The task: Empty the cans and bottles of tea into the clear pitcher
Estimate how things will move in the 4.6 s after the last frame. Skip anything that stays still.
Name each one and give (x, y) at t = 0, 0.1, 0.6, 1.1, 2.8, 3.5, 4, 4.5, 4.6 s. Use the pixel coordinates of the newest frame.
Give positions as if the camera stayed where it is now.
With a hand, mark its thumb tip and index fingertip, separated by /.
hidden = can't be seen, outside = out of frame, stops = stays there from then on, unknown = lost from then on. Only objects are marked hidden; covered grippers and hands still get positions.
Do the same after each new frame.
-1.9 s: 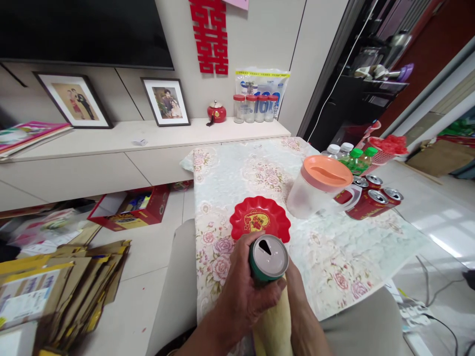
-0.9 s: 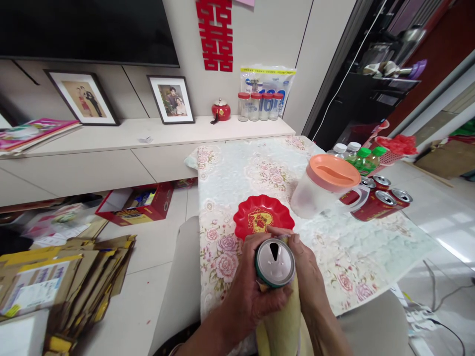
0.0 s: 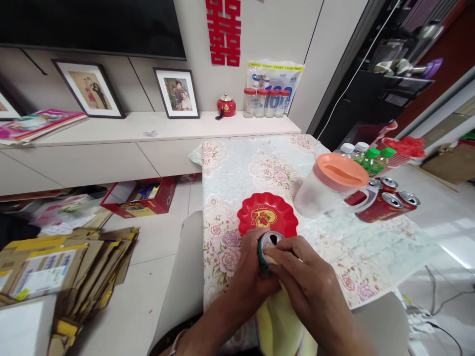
green drink can: (269, 251) (267, 254) (268, 256) (272, 255) (303, 253) (400, 234) (400, 228) (390, 230) (390, 230)
yellow cloth: (282, 322) (284, 322) (284, 320) (289, 318) (298, 325) (298, 293) (299, 290) (299, 294) (297, 294)
left hand: (281, 270)/(271, 237) (279, 272)/(273, 239) (280, 271)/(272, 240) (286, 271)/(273, 238) (306, 276)/(283, 236) (293, 292)/(307, 279) (291, 288)/(305, 285) (299, 297)/(308, 294) (304, 299)/(308, 295)
right hand: (276, 261)/(262, 257) (276, 253)/(267, 257) (277, 253)/(270, 257) (291, 247)/(286, 250) (282, 263)/(304, 230) (361, 239)/(397, 229) (372, 230)/(407, 224) (372, 241)/(397, 237) (371, 249)/(400, 248)

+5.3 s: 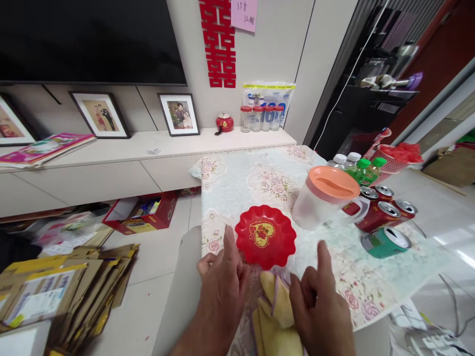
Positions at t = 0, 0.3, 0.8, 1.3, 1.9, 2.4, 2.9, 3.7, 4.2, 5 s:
orange pitcher lid: (333, 184) (333, 184) (333, 184) (333, 184) (333, 184) (324, 184) (328, 186) (352, 152) (329, 248) (212, 211)
clear plastic pitcher: (319, 207) (319, 207) (319, 207) (319, 207) (319, 207) (316, 203) (320, 205) (327, 190) (325, 192) (324, 200)
left hand: (238, 260)/(225, 227) (234, 260)/(225, 233) (238, 259)/(229, 232) (240, 252)/(232, 224) (268, 236)/(279, 213) (338, 215)/(299, 165) (340, 215)/(302, 168) (338, 214)/(300, 168) (290, 211)/(291, 206) (211, 215)/(199, 207)
right hand: (292, 276)/(317, 242) (291, 275)/(314, 250) (295, 269)/(322, 241) (293, 261)/(317, 230) (360, 201)/(355, 193) (328, 184)/(338, 187) (330, 185)/(338, 189) (351, 154)/(356, 162) (335, 244)/(333, 242) (349, 217)/(357, 207)

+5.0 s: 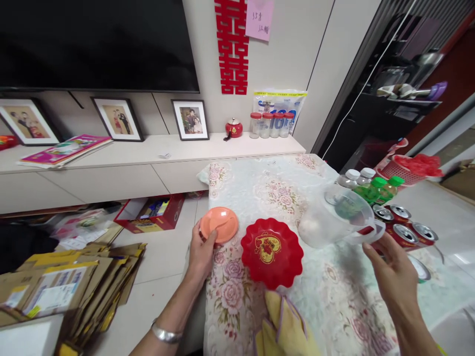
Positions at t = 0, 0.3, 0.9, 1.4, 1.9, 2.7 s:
green drink can: (419, 270) (419, 270) (419, 270) (419, 270) (412, 270) (446, 266)
orange pitcher lid: (220, 224) (267, 245) (273, 252) stops
clear plastic pitcher: (334, 218) (335, 218) (331, 218) (328, 235) (331, 237) (333, 237)
left hand: (218, 228)/(207, 218) (251, 255)/(259, 235) (257, 282)/(271, 275) (265, 294)/(281, 278) (328, 267)/(292, 206) (342, 265)/(313, 214)
right hand: (361, 242)/(369, 229) (361, 239)/(368, 227) (362, 235)/(361, 233) (369, 254)/(362, 253) (408, 270)/(424, 267) (407, 264)/(425, 253)

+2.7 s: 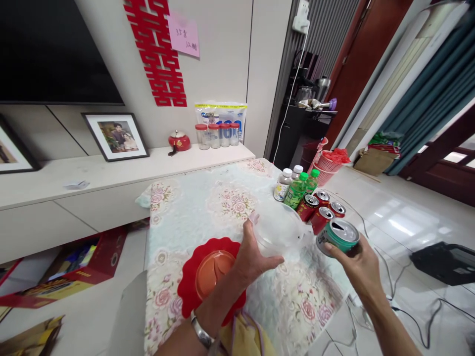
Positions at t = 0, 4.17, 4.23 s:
green drink can: (337, 237) (286, 219) (286, 219)
right hand: (324, 241)/(337, 227) (296, 216)/(281, 214) (295, 216)/(281, 214)

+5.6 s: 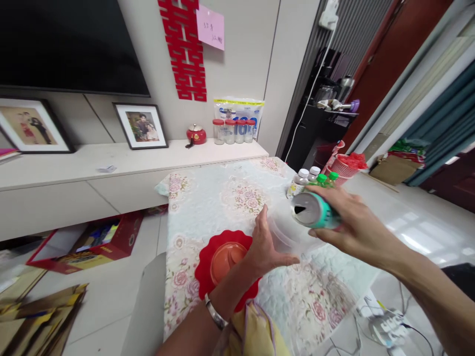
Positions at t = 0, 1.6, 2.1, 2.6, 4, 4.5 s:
green drink can: (316, 211) (193, 238) stops
red tea can: hidden (337, 222) (332, 224) (332, 227) (328, 214) (325, 214)
left hand: (303, 264)/(268, 205) (200, 241)/(184, 223) (193, 250)/(168, 228) (190, 252)/(170, 229) (274, 252)/(291, 236) (274, 253)/(290, 237)
right hand: (313, 227)/(306, 194) (337, 229)/(342, 227) (330, 224)/(337, 224) (328, 224)/(334, 222) (333, 214)/(338, 196) (333, 212)/(331, 197)

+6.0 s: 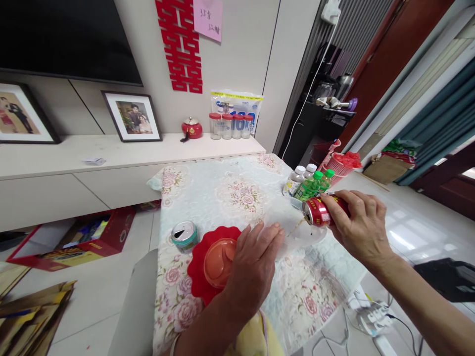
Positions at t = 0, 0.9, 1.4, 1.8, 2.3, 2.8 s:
right hand: (326, 208)/(324, 196) (327, 206)/(318, 197) (322, 205)/(308, 201) (322, 204)/(306, 200) (321, 204)/(304, 200) (315, 210)/(298, 207)

